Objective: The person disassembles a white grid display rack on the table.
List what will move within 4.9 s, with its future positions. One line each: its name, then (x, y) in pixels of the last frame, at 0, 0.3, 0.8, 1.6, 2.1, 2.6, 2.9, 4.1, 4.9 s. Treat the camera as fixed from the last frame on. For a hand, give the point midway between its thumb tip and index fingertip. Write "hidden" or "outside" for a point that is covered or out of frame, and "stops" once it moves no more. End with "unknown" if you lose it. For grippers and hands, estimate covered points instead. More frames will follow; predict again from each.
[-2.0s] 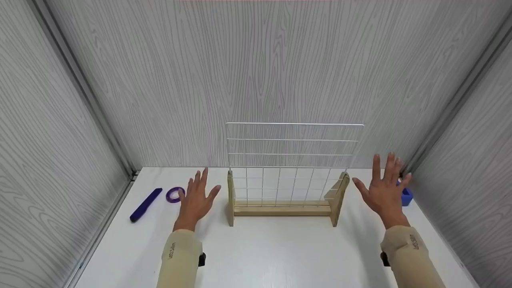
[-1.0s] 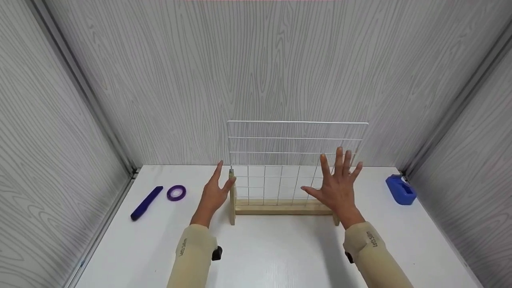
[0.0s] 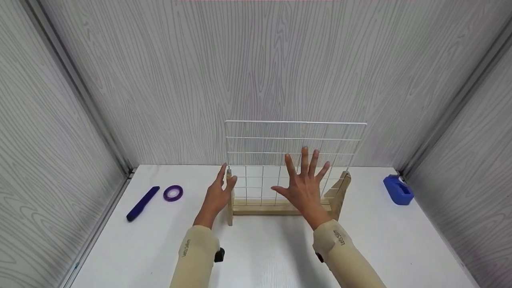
white wire grid panel: (288, 166) (288, 166) (288, 166) (288, 166) (289, 165) (289, 161) (290, 158) (294, 145) (296, 137)
right hand: (275, 169) (268, 169) (260, 165) (258, 159) (258, 159) (258, 155) (258, 153) (259, 139) unknown

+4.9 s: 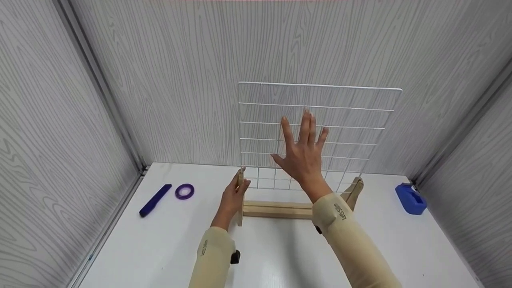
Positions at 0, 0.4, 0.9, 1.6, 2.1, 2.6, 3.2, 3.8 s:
white wire grid panel: (309, 140) (310, 136) (310, 133) (313, 122) (316, 115) (324, 111) (335, 113) (351, 114)

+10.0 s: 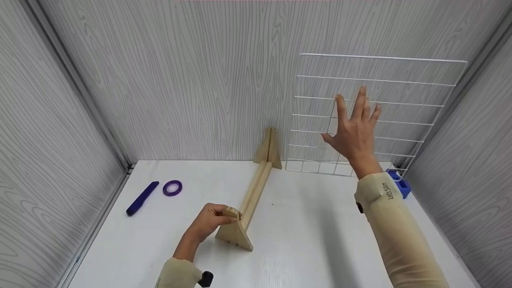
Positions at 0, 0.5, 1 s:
wooden rack stand: (256, 192) (251, 191) (244, 188)

